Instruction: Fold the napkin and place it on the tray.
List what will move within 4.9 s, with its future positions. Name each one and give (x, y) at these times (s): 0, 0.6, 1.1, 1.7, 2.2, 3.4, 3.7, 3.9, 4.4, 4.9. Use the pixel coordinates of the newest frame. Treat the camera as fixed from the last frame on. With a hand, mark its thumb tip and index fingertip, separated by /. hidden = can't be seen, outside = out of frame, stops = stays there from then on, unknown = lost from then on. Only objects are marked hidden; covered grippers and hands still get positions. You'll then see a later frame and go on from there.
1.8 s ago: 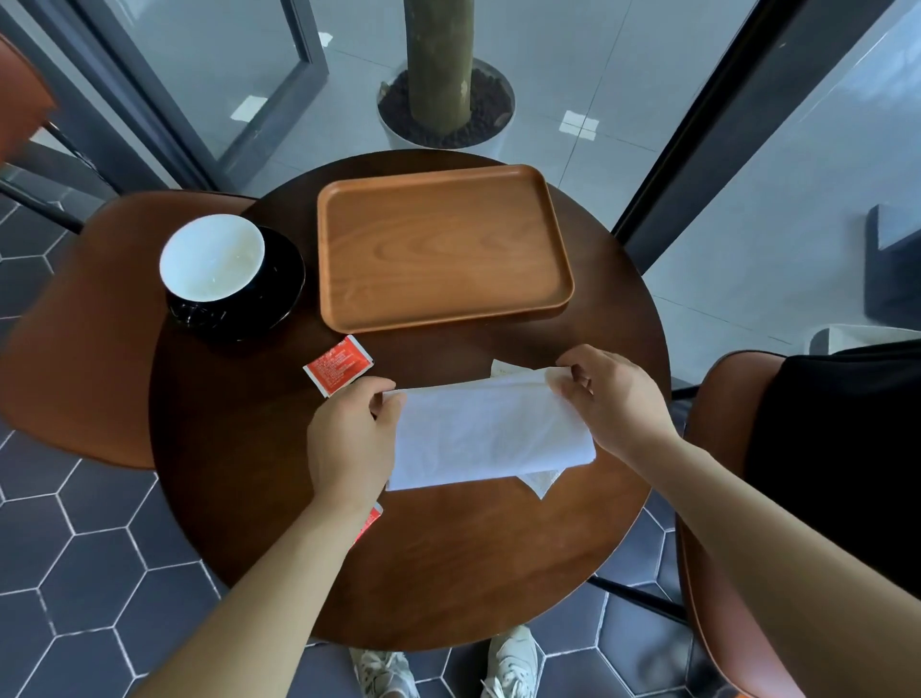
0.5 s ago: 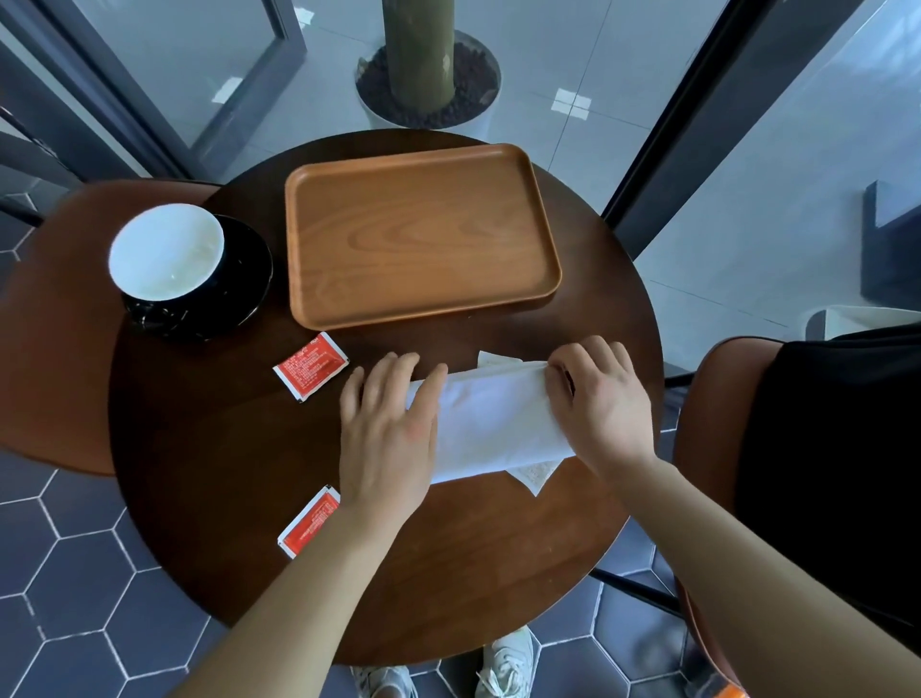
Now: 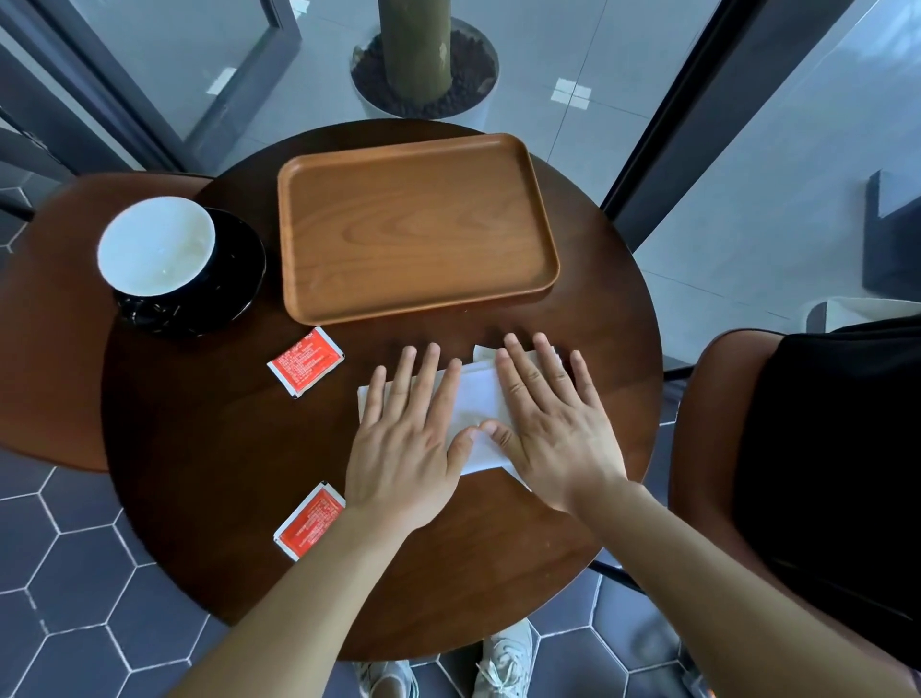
white napkin: (472, 410) (443, 419) (454, 423) (466, 420) (391, 432) (316, 443) (334, 437) (335, 434) (311, 448) (395, 431)
white and brown sugar packet: (484, 353) hidden hidden hidden hidden hidden (498, 354) (513, 350) stops
white and brown sugar packet: (516, 478) (516, 478) (516, 478) (516, 478) (516, 478) (559, 415) (530, 416) (540, 413) (557, 407) (557, 407)
left hand: (472, 424)/(447, 362) (399, 436)/(357, 381) (402, 439)/(350, 385) (392, 413)/(393, 416) (303, 414)/(295, 424) (223, 413)/(226, 417) (253, 403)/(256, 407) (257, 399)/(255, 404) (212, 437)/(219, 449) (304, 413)/(302, 424)
right hand: (488, 419)/(510, 354) (460, 445)/(480, 364) (453, 408)/(453, 360) (478, 385)/(461, 353) (526, 427)/(512, 407) (434, 417)/(420, 400) (526, 384)/(523, 359) (542, 382)/(540, 345) (395, 419)/(413, 401) (480, 403)/(500, 380)

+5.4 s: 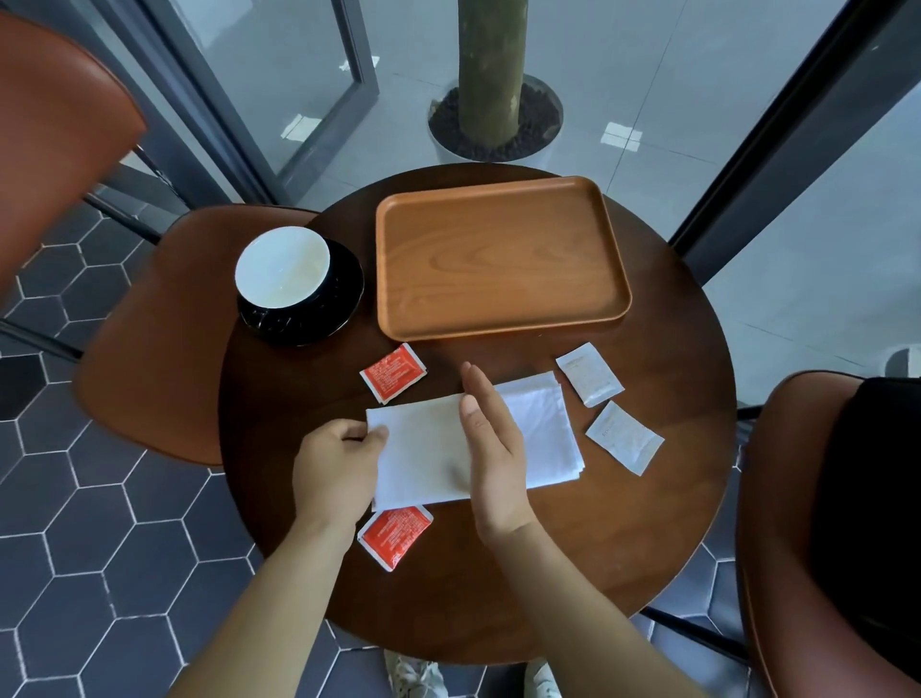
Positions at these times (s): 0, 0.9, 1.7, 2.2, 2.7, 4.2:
white napkin: (463, 446) (474, 439) (517, 403) (518, 415) (531, 427) (508, 448)
left hand: (378, 423)/(371, 433) (397, 410)/(391, 410) (554, 392)/(545, 397) (552, 415)/(566, 453) (536, 440)/(510, 387) (519, 475)/(505, 476)
right hand: (462, 399)/(460, 366) (571, 439)/(577, 421) (565, 430)/(557, 431) (582, 427)/(566, 448) (559, 443)/(568, 435) (557, 468)/(569, 456)

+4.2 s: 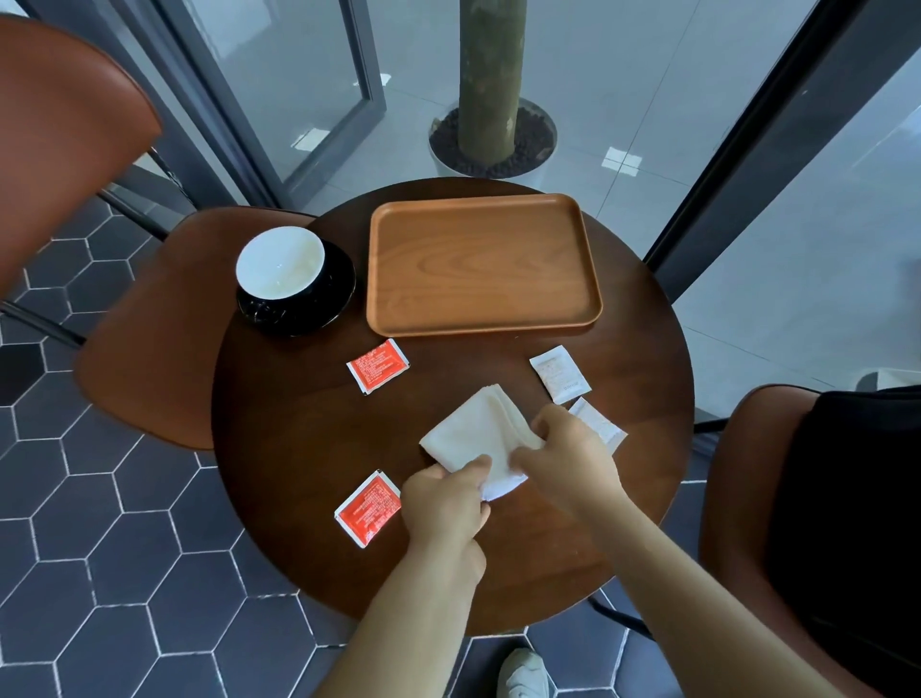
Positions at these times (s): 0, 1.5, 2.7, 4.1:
white napkin: (479, 436) (446, 262) (423, 233) (418, 232)
left hand: (487, 460)/(475, 462) (421, 272)/(417, 253) (406, 278)/(406, 256) (408, 283)/(404, 266)
right hand: (523, 456)/(534, 445) (464, 280)/(487, 269) (447, 269)/(446, 262) (462, 275)/(460, 253)

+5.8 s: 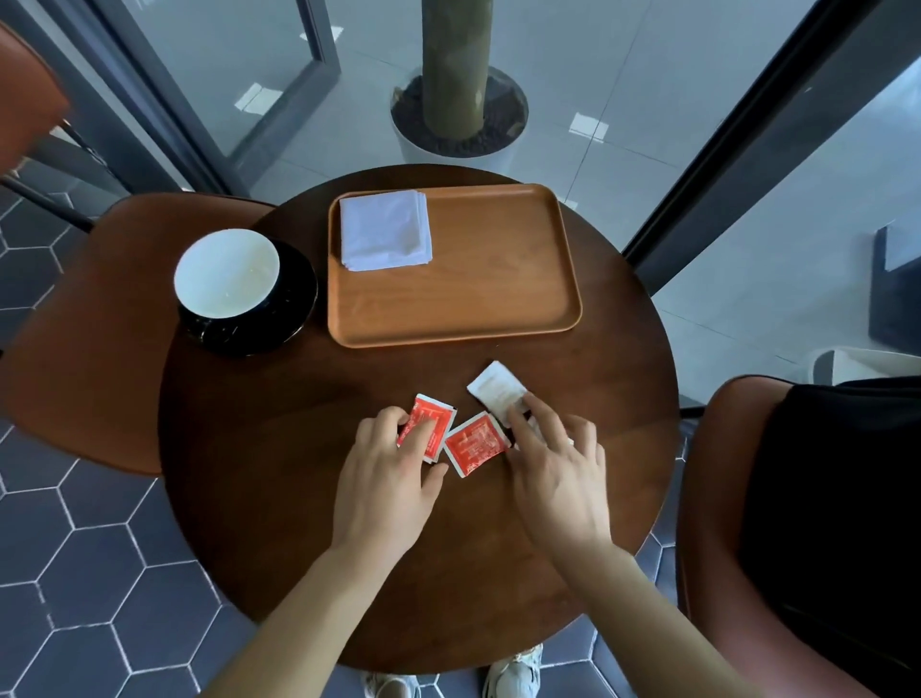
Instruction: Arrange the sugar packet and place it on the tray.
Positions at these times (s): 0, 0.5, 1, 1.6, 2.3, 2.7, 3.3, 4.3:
red sugar packet: (426, 427) (409, 428) (383, 439) (385, 447) (387, 453) (386, 455) (387, 448) (397, 450)
red sugar packet: (476, 443) (476, 443) (476, 443) (472, 457) (471, 468) (473, 462) (395, 450) (400, 450)
white and brown sugar packet: (499, 391) (463, 398) stops
white and brown sugar packet: (540, 453) (494, 464) hidden hidden hidden hidden (542, 470) (542, 470)
left hand: (442, 477)/(423, 428) (406, 469)/(399, 437) (375, 450)/(362, 412) (389, 470)/(370, 432) (402, 465)/(368, 427) (359, 487)/(387, 441) (350, 468)/(343, 431) (386, 451)/(386, 444)
right hand: (514, 447)/(516, 408) (477, 473)/(490, 431) (462, 443)/(475, 409) (476, 475)/(479, 467) (480, 473)/(490, 442) (492, 454)/(494, 448) (416, 440)/(424, 439) (399, 446)/(415, 436)

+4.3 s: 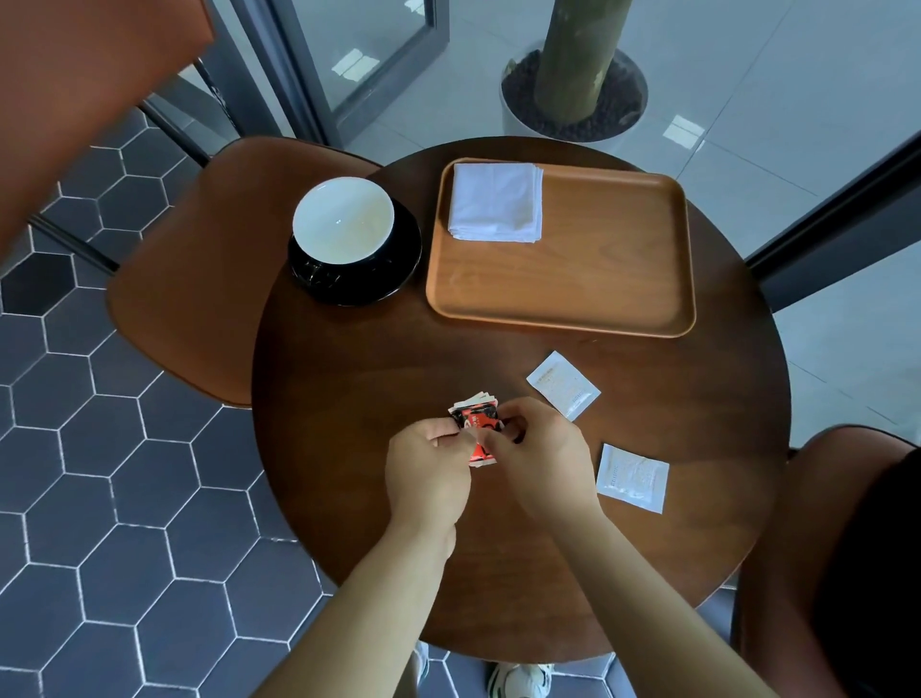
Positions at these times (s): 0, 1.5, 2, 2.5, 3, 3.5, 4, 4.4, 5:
red sugar packet: (476, 429) (510, 287) (467, 278) (460, 286) stops
red sugar packet: (479, 429) (510, 287) (467, 279) (460, 286) stops
white and brown sugar packet: (563, 384) (563, 384) (563, 384) (563, 384) (563, 384) (563, 384) (576, 385) (555, 401) (507, 410)
white and brown sugar packet: (633, 478) (633, 478) (633, 478) (633, 478) (633, 478) (633, 478) (633, 478) (616, 475) (605, 478)
left hand: (466, 427)/(466, 420) (451, 366)/(439, 330) (461, 369)/(445, 324) (460, 370)/(443, 321) (460, 370)/(441, 320) (459, 370)/(440, 318) (558, 411)/(567, 382) (560, 420)/(548, 393) (477, 398)/(467, 381)
right hand: (479, 425)/(496, 418) (531, 270)/(525, 278) (481, 260)/(478, 272) (470, 260)/(485, 265) (465, 275)/(482, 265) (520, 285)/(519, 279) (625, 419)/(613, 403) (613, 508)/(616, 458) (612, 449)/(609, 443)

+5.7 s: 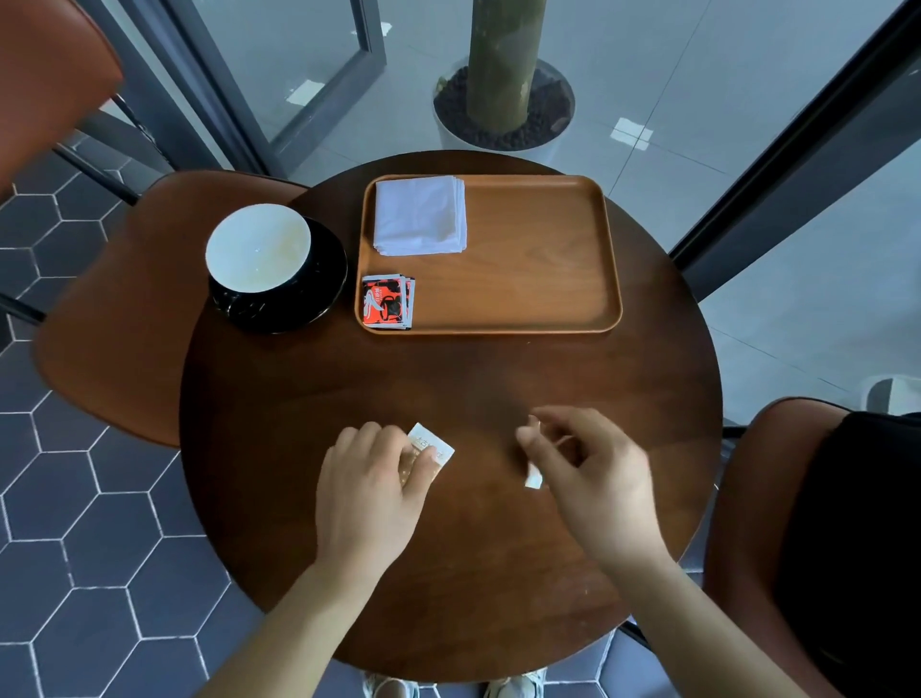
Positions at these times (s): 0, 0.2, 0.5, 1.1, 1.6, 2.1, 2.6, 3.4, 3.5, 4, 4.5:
white and brown sugar packet: (426, 449) (426, 458) (430, 457) (433, 451) (433, 451) (428, 452) (435, 451) (433, 426) (435, 423) (436, 368) (455, 291)
white and brown sugar packet: (535, 455) (516, 456) (520, 456) (511, 468) (479, 441) (431, 452) (436, 451) (436, 426) (438, 422) (437, 367) (455, 289)
left hand: (428, 454)/(400, 464) (416, 483)/(418, 459) (436, 481)/(421, 449) (434, 469)/(419, 444) (418, 466)/(411, 452) (391, 455)/(394, 424) (405, 456)/(402, 421) (422, 419)/(416, 400) (423, 420)/(418, 400) (397, 371)/(392, 353) (385, 350)/(384, 314)
right hand: (530, 431)/(532, 416) (514, 453)/(501, 437) (516, 479)/(526, 410) (530, 476)/(502, 433) (491, 434)/(495, 440) (453, 439)/(453, 445) (456, 439)/(450, 441) (449, 429)/(452, 418) (451, 425)/(454, 414) (448, 374)/(451, 359) (465, 288)/(468, 280)

